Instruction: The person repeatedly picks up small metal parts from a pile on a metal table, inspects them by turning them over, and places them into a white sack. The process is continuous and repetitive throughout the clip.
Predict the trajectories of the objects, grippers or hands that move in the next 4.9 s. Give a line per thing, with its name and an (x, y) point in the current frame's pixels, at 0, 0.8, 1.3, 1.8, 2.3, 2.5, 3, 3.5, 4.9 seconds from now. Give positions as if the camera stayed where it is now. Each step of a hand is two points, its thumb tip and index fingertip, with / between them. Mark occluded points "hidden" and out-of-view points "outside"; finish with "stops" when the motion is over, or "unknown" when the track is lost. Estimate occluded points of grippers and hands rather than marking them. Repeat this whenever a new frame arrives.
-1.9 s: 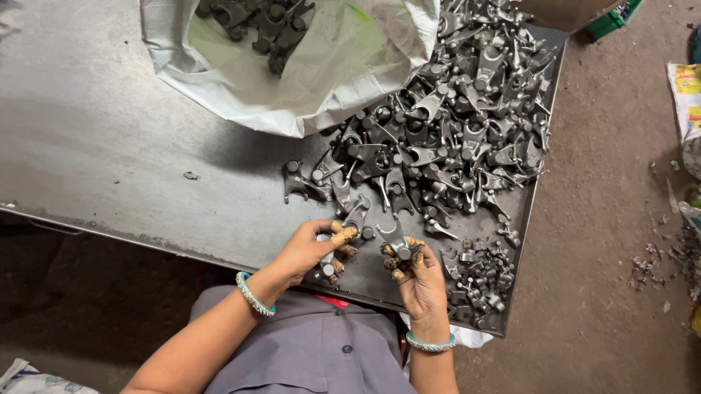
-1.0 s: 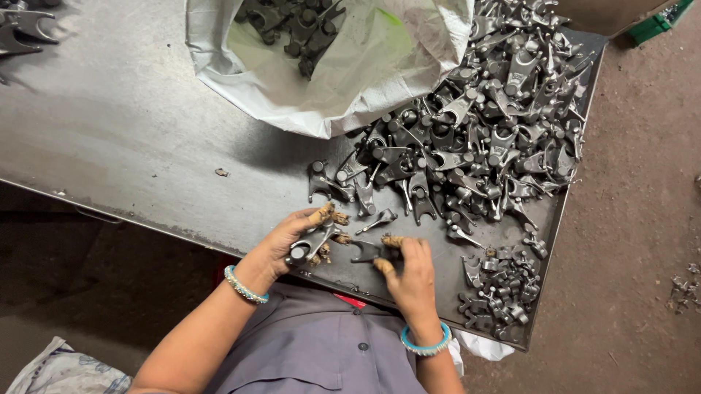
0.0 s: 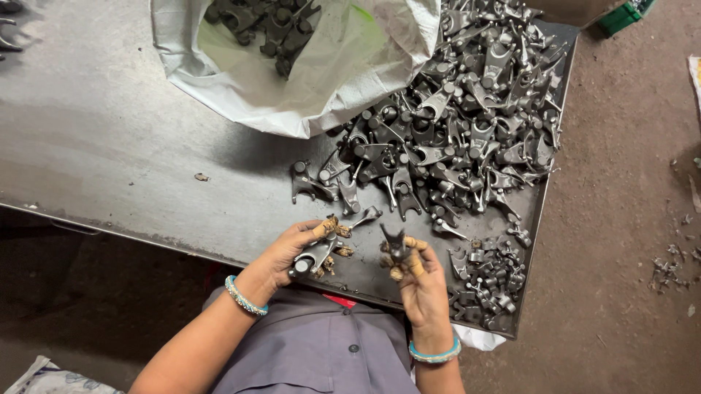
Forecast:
bunch of metal shift forks: (313, 256) (320, 232) hidden hidden hidden hidden hidden hidden hidden
metal shift fork: (394, 243) (343, 206) hidden hidden hidden hidden hidden hidden hidden
metal shift fork: (365, 218) (367, 228) (368, 234) (376, 248) (315, 235) (284, 192) (334, 230) (349, 251) (321, 252)
metal shift fork: (307, 184) (307, 184) (307, 184) (307, 184) (307, 184) (307, 185) (315, 199) (347, 219) (344, 226)
metal shift fork: (348, 195) (348, 195) (348, 195) (348, 195) (348, 195) (349, 191) (385, 234) (388, 239) (371, 245)
left hand: (328, 221)/(342, 225) (330, 184)/(356, 190) (345, 123)/(335, 102) (356, 239)/(357, 233) (316, 200)/(335, 203) (318, 197)/(306, 175) (341, 218)/(324, 193) (350, 234)/(348, 214) (348, 228)/(347, 211)
right hand: (413, 252)/(408, 243) (373, 237)/(378, 205) (381, 248)/(392, 227) (397, 242)/(384, 242) (353, 231)/(357, 215) (337, 212)/(363, 184) (404, 239)/(398, 225) (415, 247)/(409, 235) (380, 260)/(396, 233)

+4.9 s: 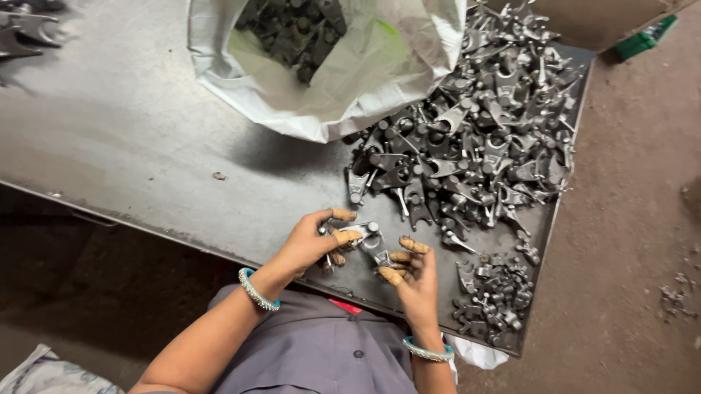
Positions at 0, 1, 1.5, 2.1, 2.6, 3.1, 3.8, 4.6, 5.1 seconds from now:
metal shift fork: (356, 232) (402, 249) (381, 240) (417, 253) (331, 232) (328, 233) (350, 241) hidden hidden
metal shift fork: (378, 254) (352, 259) (328, 222) (352, 244) hidden hidden hidden hidden hidden
metal shift fork: (357, 184) (357, 184) (357, 186) (366, 219) (371, 227) (414, 237) (366, 242) hidden hidden
metal shift fork: hidden hidden hidden (268, 153) (268, 153) (268, 153) (268, 153) (265, 150) (316, 178)
left hand: (357, 235)/(356, 219) (365, 240)/(375, 237) (343, 210)/(349, 198) (372, 248)/(376, 233) (322, 207)/(348, 212) (320, 210)/(343, 212) (357, 237)/(366, 222) (290, 168)/(261, 146) (329, 209)/(327, 163)
right hand: (386, 270)/(403, 243) (428, 263)/(418, 255) (384, 253)/(389, 227) (424, 266)/(419, 251) (373, 243)/(386, 213) (418, 259)/(412, 242) (394, 237)/(403, 228) (384, 263)/(405, 242) (400, 267)/(418, 251)

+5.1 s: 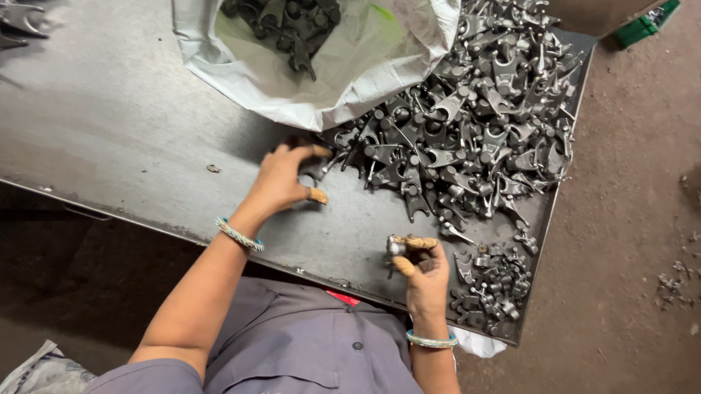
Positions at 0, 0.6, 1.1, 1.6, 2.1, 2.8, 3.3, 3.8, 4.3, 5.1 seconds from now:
metal shift fork: (415, 202) (415, 202) (415, 202) (415, 202) (415, 202) (415, 202) (404, 217) (395, 230) (398, 244) (314, 131)
metal shift fork: (312, 170) (369, 211) (363, 204) (390, 231) (385, 246) (325, 236) (333, 254) (322, 248) (340, 262) (299, 143)
metal shift fork: (396, 250) (409, 258) (331, 232) (330, 179) (345, 240) (322, 241) hidden hidden hidden hidden
metal shift fork: (336, 160) (336, 160) (336, 160) (349, 179) (374, 228) (393, 227) (349, 244) (333, 235) (350, 255) (350, 138)
left hand: (326, 201)/(323, 154) (358, 237)/(358, 209) (336, 199)/(348, 205) (356, 178)/(344, 153) (366, 223)/(371, 226) (331, 197)/(350, 207) (345, 210)/(368, 227) (331, 201)/(352, 218) (359, 222)/(372, 231) (272, 73)/(314, 102)
right hand: (398, 258)/(416, 242) (430, 261)/(428, 238) (373, 224)/(381, 204) (382, 244)/(400, 229) (402, 245)/(405, 229) (385, 243)/(408, 228) (394, 223)/(408, 205) (387, 240)/(404, 225) (405, 254)/(402, 231) (375, 188)/(415, 148)

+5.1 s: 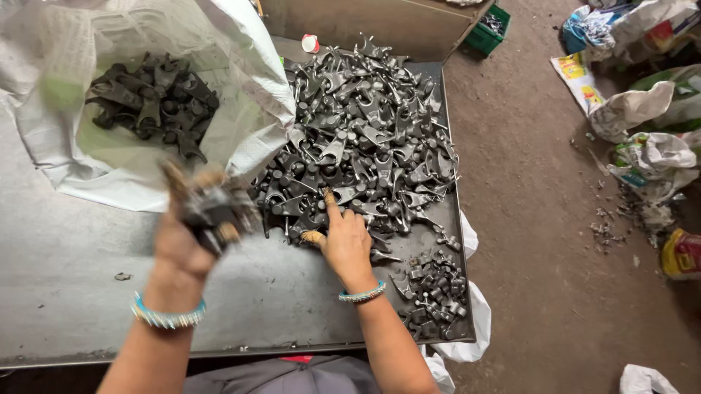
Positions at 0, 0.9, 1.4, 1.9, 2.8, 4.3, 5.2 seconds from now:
metal shift fork: hidden hidden (323, 278) (329, 282) (370, 296) (339, 297) (308, 294)
metal shift fork: hidden hidden (291, 251) (296, 260) (301, 280) (305, 261) (324, 261)
left hand: (161, 169)/(216, 181) (304, 240)/(292, 187) (296, 275)/(292, 234) (299, 289)/(293, 249) (294, 284)/(294, 257) (298, 270)/(293, 251) (278, 269)/(303, 274)
right hand: (307, 237)/(330, 189) (318, 238)/(332, 198) (338, 282)/(336, 259) (346, 290)/(344, 261) (375, 308)/(390, 286) (355, 302)/(360, 272) (332, 295)/(330, 278)

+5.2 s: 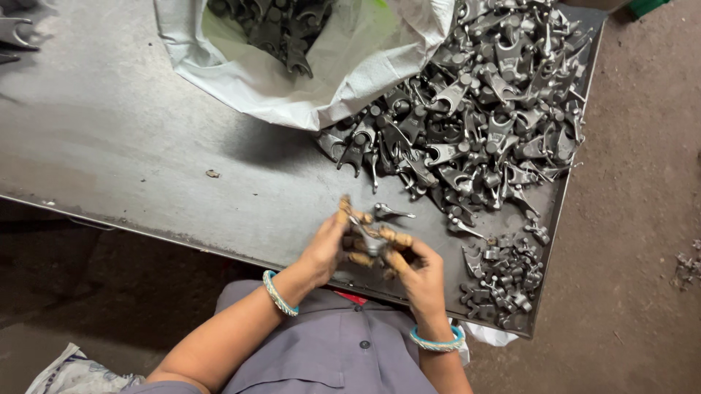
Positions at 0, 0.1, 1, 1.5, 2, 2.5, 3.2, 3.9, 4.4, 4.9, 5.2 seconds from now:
metal shift fork: (367, 240) (342, 230) (324, 224) (347, 243) (333, 237) (336, 243) (348, 250) (329, 233) (352, 254) (328, 245) (346, 248)
metal shift fork: (391, 212) (389, 212) (414, 238) (366, 231) (339, 215) (344, 222) hidden hidden hidden hidden hidden
metal shift fork: hidden hidden hidden hidden (404, 197) (421, 236) (355, 240) (333, 225) (356, 249) (332, 239) (350, 242)
metal shift fork: hidden hidden hidden hidden hidden (395, 221) (395, 221) (400, 233) (388, 251) (345, 237) (357, 240)
metal shift fork: hidden hidden hidden hidden hidden (428, 207) (428, 207) (428, 207) (428, 207) (419, 218) (394, 247)
left hand: (345, 207)/(366, 219) (328, 188)/(358, 204) (321, 189)/(351, 201) (351, 208)/(374, 215) (347, 208)/(361, 206) (353, 214)/(366, 215) (355, 212)/(379, 221) (330, 198)/(346, 199) (351, 217)/(378, 222) (318, 214)/(355, 214) (356, 241)/(370, 228)
right hand: (390, 248)/(392, 231) (383, 230)/(394, 211) (432, 250)/(420, 237) (397, 226)/(401, 214) (404, 211)/(416, 201) (425, 251)/(438, 239) (395, 248)/(402, 232) (401, 245)/(418, 227) (414, 247)/(411, 237) (408, 232)/(423, 209) (404, 256)/(404, 229)

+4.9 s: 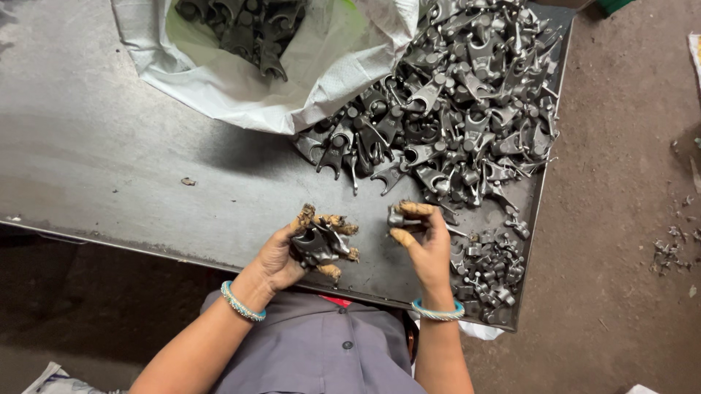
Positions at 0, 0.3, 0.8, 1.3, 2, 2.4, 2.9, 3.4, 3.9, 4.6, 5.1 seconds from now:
metal shift fork: (312, 248) (331, 251) (278, 167) hidden hidden hidden hidden hidden hidden hidden hidden
metal shift fork: (315, 243) (335, 244) (282, 161) hidden hidden hidden hidden hidden hidden hidden hidden
metal shift fork: (329, 240) (342, 242) (291, 156) hidden hidden hidden hidden hidden hidden hidden hidden
metal shift fork: (403, 218) (379, 248) (302, 149) hidden hidden hidden hidden hidden hidden hidden hidden
metal shift fork: hidden hidden hidden (354, 196) (383, 214) (374, 219) (315, 201) (332, 230) (334, 242) (295, 218) (327, 239)
metal shift fork: hidden hidden hidden hidden (311, 147) (343, 183) (360, 186) (393, 226) (361, 217) (299, 208) (333, 232)
metal shift fork: hidden hidden hidden hidden hidden hidden (337, 184) (358, 216) (358, 213) (359, 209) (350, 223)
left hand: (300, 218)/(339, 217) (340, 243)/(354, 229) (237, 143)/(290, 121) (290, 89)/(283, 70) (324, 171)/(317, 153) (346, 212)/(352, 199) (342, 198)/(332, 177) (358, 216)/(352, 197) (335, 205)/(348, 206) (287, 176)/(308, 179) (332, 202)/(348, 202)
right hand: (393, 231)/(407, 208) (389, 256)/(388, 229) (351, 189)/(364, 160) (342, 206)/(350, 183) (373, 224)/(389, 210) (385, 225)/(386, 203) (354, 202)/(369, 193) (412, 230)/(407, 228) (388, 217)/(384, 216) (348, 217)/(359, 198) (365, 228)/(372, 212)

